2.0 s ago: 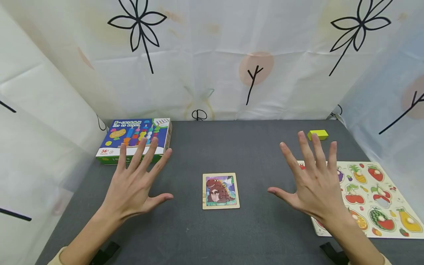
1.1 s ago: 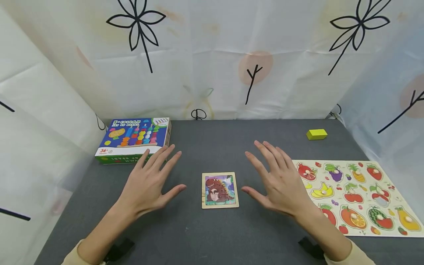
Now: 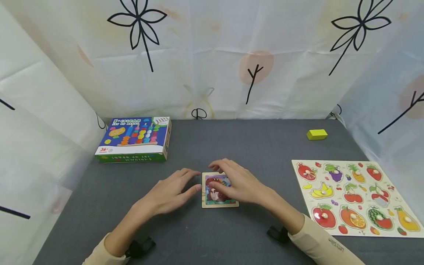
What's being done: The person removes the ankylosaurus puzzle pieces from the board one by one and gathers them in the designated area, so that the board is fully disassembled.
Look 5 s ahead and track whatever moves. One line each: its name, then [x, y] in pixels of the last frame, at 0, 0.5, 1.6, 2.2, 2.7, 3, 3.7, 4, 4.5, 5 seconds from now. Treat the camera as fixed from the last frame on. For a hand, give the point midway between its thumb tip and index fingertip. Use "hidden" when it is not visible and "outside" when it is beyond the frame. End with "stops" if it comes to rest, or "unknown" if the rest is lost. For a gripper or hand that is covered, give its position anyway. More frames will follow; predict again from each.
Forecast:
purple and red-brown corner puzzle piece: [209, 180] hidden [209, 180] [209, 179] [210, 179] [220, 174] [244, 163] [243, 163] stops
left hand: [199, 181] [205, 190] unknown
right hand: [209, 178] [205, 175] [208, 181] [207, 180] [210, 178] [220, 173] [245, 162] [244, 161] stops

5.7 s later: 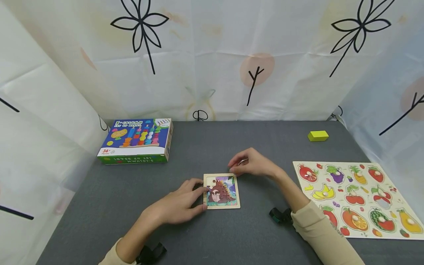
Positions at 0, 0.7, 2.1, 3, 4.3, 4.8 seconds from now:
purple and red-brown edge puzzle piece: [221, 180] hidden [222, 178] [255, 161] [259, 163] hidden
left hand: [208, 199] [217, 206] stops
right hand: [230, 171] [215, 183] [220, 178] [253, 161] [259, 163] [253, 165]

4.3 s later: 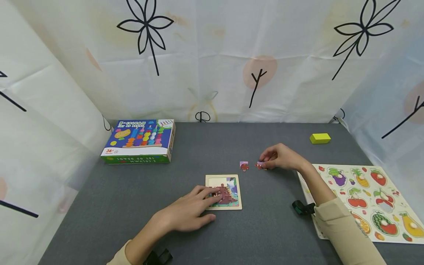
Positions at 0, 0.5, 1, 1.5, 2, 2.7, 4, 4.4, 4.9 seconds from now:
purple, white and green corner puzzle piece: [231, 182] [231, 182] [231, 182] [231, 182] [231, 184] [231, 183] [256, 169] [273, 165] [279, 166]
right hand: [261, 165] [255, 166] [243, 174] [233, 182] [229, 185] [228, 187] [255, 169] [274, 164] [279, 166]

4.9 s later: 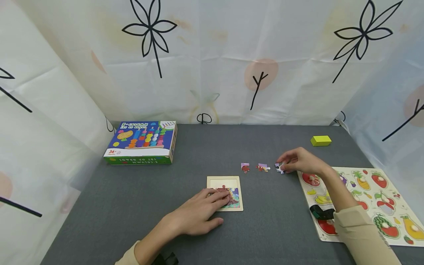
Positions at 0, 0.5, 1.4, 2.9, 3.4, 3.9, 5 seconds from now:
blue and brown puzzle piece with dinosaur face: hidden hidden hidden [215, 192] [214, 193] [215, 193] [229, 188]
right hand: [280, 167] [279, 167] [268, 169] [220, 187] [211, 190] [212, 193] [229, 186]

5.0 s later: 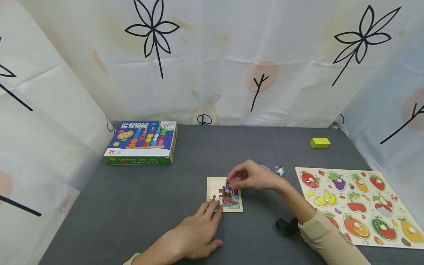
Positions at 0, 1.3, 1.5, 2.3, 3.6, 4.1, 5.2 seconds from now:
blue and brown puzzle piece with dinosaur face: [229, 188] [248, 183] [247, 184] [247, 185] hidden hidden [247, 185]
red-brown center puzzle piece: [225, 195] [225, 195] [225, 195] [225, 195] [225, 194] [225, 194] [250, 188]
right hand: [229, 187] [246, 181] [245, 182] [245, 183] [225, 193] [224, 191] [249, 185]

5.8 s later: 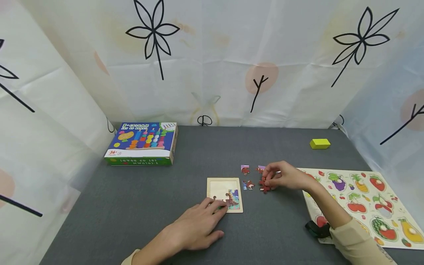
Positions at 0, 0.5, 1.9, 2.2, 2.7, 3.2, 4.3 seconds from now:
blue, purple and brown edge puzzle piece: [234, 195] [234, 195] [234, 195] [234, 195] [233, 195] [233, 194] [247, 191]
right hand: [264, 183] [265, 183] [242, 190] [235, 193] [232, 194] [231, 195] [247, 191]

